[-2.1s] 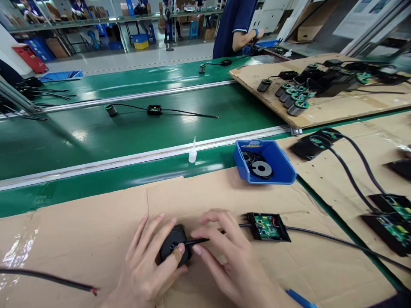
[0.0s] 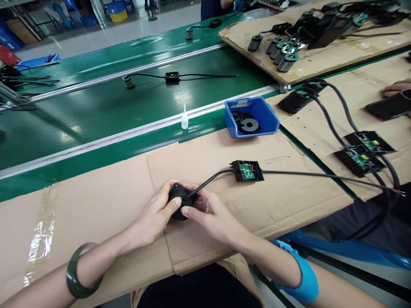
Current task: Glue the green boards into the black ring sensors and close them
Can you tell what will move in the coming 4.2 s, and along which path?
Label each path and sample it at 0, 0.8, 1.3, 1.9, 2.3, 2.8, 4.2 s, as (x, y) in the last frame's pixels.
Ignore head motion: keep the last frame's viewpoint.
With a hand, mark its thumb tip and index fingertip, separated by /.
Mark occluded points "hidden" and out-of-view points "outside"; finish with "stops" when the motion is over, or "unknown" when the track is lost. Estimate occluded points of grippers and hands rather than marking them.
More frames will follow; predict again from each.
black ring sensor with cable and circuit box: (180, 201) (179, 203) (179, 203) (180, 206) (180, 208) (178, 209) (218, 228)
left hand: (182, 196)/(184, 186) (181, 199)/(184, 188) (181, 200)/(187, 188) (180, 205)/(181, 187) (178, 209)/(179, 189) (178, 210)/(183, 193) (223, 222)/(213, 209)
right hand: (182, 210)/(178, 187) (182, 210)/(178, 188) (182, 212)/(179, 188) (184, 216)/(180, 190) (184, 217)/(180, 192) (180, 218)/(178, 194) (271, 243)/(262, 257)

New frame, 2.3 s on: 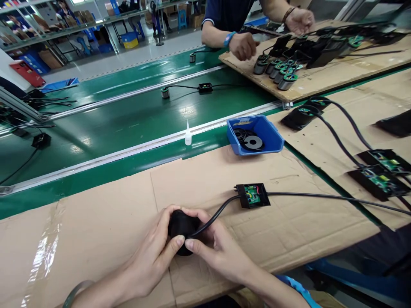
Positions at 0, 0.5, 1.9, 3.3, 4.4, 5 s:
black ring sensor with cable and circuit box: (183, 231) (182, 231) (222, 256) (179, 230) (179, 229) (179, 227)
left hand: (181, 233)/(182, 209) (181, 234)/(186, 214) (229, 253)/(219, 234) (183, 232)/(177, 219) (182, 228)/(177, 216) (182, 224)/(179, 213)
right hand: (187, 242)/(184, 213) (183, 243)/(182, 215) (283, 282)/(274, 299) (178, 235)/(185, 205) (177, 235)/(184, 210) (176, 231)/(181, 210)

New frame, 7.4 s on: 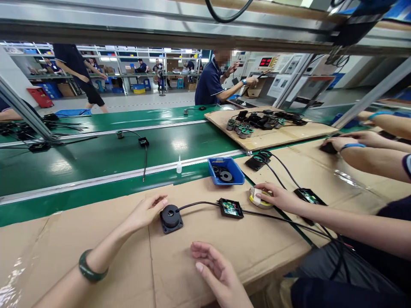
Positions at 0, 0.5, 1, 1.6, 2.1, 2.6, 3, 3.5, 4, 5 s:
black ring sensor with cable and circuit box: (171, 218) (171, 218) (171, 218) (171, 218) (171, 218) (171, 218) (171, 218) (199, 217) (199, 214) (191, 210)
left hand: (169, 201)/(170, 197) (152, 212)/(153, 209) (154, 219)/(154, 214) (153, 220)/(154, 214) (153, 219)/(154, 213) (153, 219)/(154, 213) (162, 230)/(164, 216) (199, 238)/(204, 219) (204, 232)/(202, 222) (194, 221)/(192, 209)
right hand: (198, 261)/(192, 246) (209, 262)/(203, 262) (212, 258)/(207, 256) (211, 258)/(206, 256) (210, 259)/(205, 258) (209, 259)/(204, 258) (207, 260)/(200, 259) (208, 236)/(200, 213) (209, 228)/(196, 221) (285, 223)/(282, 216)

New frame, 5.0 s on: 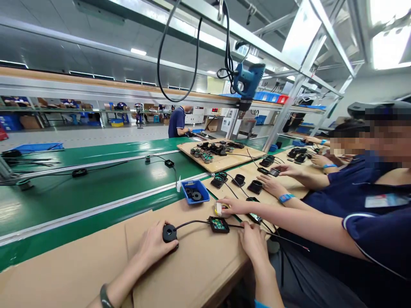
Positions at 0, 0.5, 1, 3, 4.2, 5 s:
black ring sensor with cable and circuit box: (170, 234) (161, 237) outside hidden (2, 269) (2, 269)
black ring sensor with cable and circuit box: hidden hidden hidden (206, 199) (148, 248) (130, 242)
left hand: (172, 241)/(170, 230) (165, 244)/(162, 232) (4, 276)/(1, 272) (163, 245)/(170, 221) (157, 255)/(152, 235) (137, 238)/(133, 231)
right hand: (242, 229)/(241, 225) (237, 231)/(239, 237) (135, 236)/(126, 237) (204, 203)/(205, 192) (212, 256)/(203, 247) (178, 183)/(180, 179)

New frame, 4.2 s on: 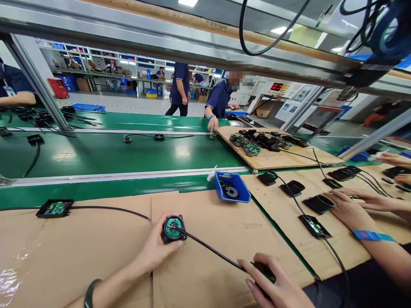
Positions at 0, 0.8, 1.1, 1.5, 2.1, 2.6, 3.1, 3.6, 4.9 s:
black ring sensor with cable and circuit box: (173, 229) (156, 218) (158, 221) (161, 226) (166, 231) (168, 234) stops
small white glue bottle: (211, 175) (211, 174) (210, 172) (202, 197) (209, 230) (213, 224) (199, 240) (196, 243) (195, 244)
left hand: (182, 242)/(178, 218) (164, 217)/(160, 207) (167, 224)/(163, 209) (172, 237)/(167, 216) (171, 246)/(171, 219) (172, 251)/(172, 223) stops
right hand: (250, 270)/(238, 255) (213, 169)/(216, 166) (208, 164)/(210, 162) (203, 190)/(197, 191) (214, 227)/(212, 223) (216, 218)/(212, 213) (191, 240)/(192, 226) (188, 242)/(187, 229) (187, 240)/(186, 228)

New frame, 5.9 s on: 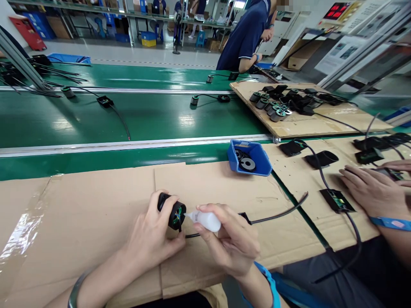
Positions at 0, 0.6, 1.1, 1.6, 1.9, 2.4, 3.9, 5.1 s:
black ring sensor with cable and circuit box: (173, 212) (173, 212) (173, 212) (173, 212) (172, 212) (182, 225) (182, 224) (177, 202)
small white glue bottle: (206, 220) (203, 228) (204, 225) (207, 225) (210, 225) (221, 213) (241, 201) (200, 142)
left hand: (176, 227)/(179, 200) (177, 229)/(179, 200) (176, 229)/(179, 200) (176, 230)/(180, 201) (176, 231)/(179, 201) (194, 241)/(189, 218) (193, 249)/(190, 214) (182, 209)/(182, 196)
right hand: (199, 220)/(198, 211) (197, 228)/(195, 217) (196, 224)/(196, 215) (197, 223)/(197, 215) (202, 225)/(203, 213) (220, 213)/(223, 203) (240, 201)/(240, 196) (194, 218)/(195, 212)

